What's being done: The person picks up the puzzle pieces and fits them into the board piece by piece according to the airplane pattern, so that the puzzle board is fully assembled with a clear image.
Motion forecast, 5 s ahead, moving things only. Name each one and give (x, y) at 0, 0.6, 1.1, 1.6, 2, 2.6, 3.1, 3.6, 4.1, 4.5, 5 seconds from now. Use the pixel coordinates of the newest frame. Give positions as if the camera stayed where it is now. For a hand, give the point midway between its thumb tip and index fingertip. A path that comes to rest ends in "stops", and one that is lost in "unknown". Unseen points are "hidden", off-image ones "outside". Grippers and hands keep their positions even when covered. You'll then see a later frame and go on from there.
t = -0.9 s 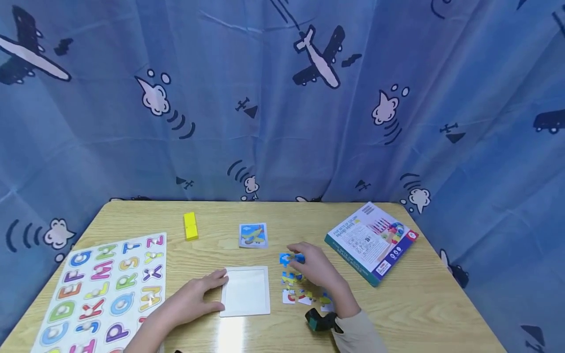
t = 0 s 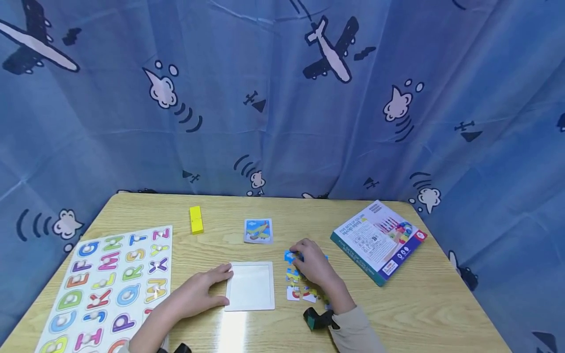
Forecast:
blue puzzle piece with white cloud: (290, 256) (287, 253) (256, 265) (240, 270) stops
right hand: (300, 254) (297, 250) (268, 262) (253, 266) (251, 267) (251, 266) (251, 268) (261, 259) (306, 250) (317, 251) (317, 253)

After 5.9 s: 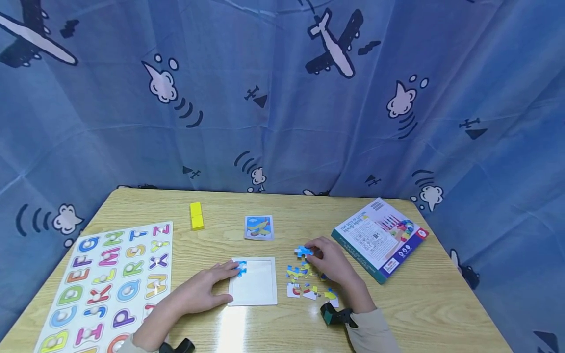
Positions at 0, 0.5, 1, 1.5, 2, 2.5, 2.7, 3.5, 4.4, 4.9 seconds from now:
blue sky edge puzzle piece: (304, 252) (289, 255) (272, 261) (259, 265) stops
right hand: (314, 251) (300, 255) (282, 261) (269, 265) (263, 265) (263, 264) (264, 264) (263, 264) (281, 254) (331, 249)

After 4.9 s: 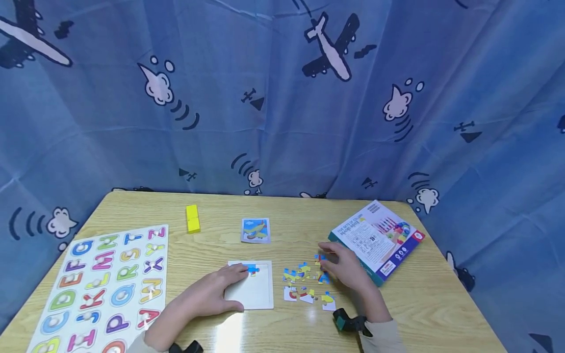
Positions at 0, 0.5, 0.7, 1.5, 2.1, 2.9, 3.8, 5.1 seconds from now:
blue, red and yellow corner puzzle piece: (320, 259) (320, 260) (320, 260) (319, 259) (299, 260) (266, 270) stops
right hand: (328, 252) (331, 255) (330, 257) (328, 256) (307, 258) (274, 268) (271, 267) (286, 261)

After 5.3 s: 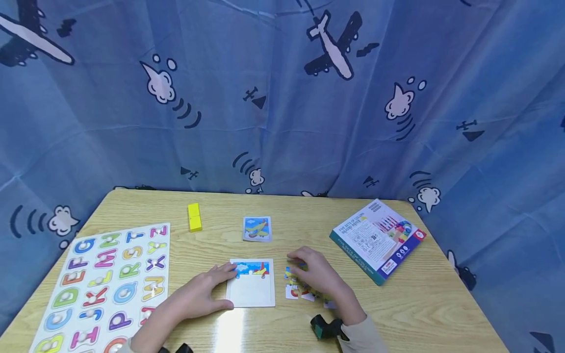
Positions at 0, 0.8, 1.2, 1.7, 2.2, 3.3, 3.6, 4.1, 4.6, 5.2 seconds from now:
yellow and blue airplane nose puzzle piece: (290, 274) (291, 273) (290, 272) (283, 274) (253, 283) (237, 282) (237, 282) (237, 282) (240, 281) (244, 281)
right hand: (297, 262) (301, 274) (299, 270) (290, 272) (264, 280) (249, 279) (249, 280) (252, 277) (252, 277) (285, 266)

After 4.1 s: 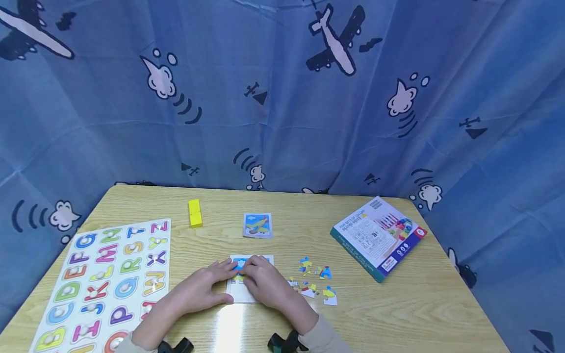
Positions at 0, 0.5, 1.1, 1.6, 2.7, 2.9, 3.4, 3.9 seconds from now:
yellow airplane body puzzle piece: (305, 265) (305, 265) (305, 265) (305, 265) (302, 265) (297, 266) (277, 276) (256, 278)
right hand: (252, 273) (253, 273) (285, 263) (319, 265) (313, 265) (310, 266) (288, 274) (267, 274)

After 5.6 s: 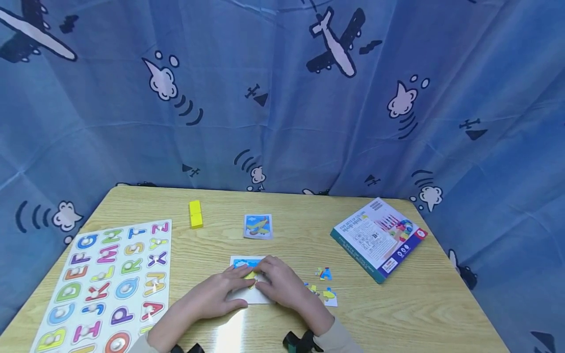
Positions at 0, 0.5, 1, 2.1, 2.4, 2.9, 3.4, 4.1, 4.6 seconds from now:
blue edge puzzle piece with yellow wing: (325, 274) (325, 274) (325, 274) (324, 272) (316, 271) (296, 275) (270, 275) (264, 278) (264, 279)
right hand: (265, 276) (290, 268) (323, 265) (334, 270) (326, 270) (307, 273) (283, 274) (275, 276) (274, 278)

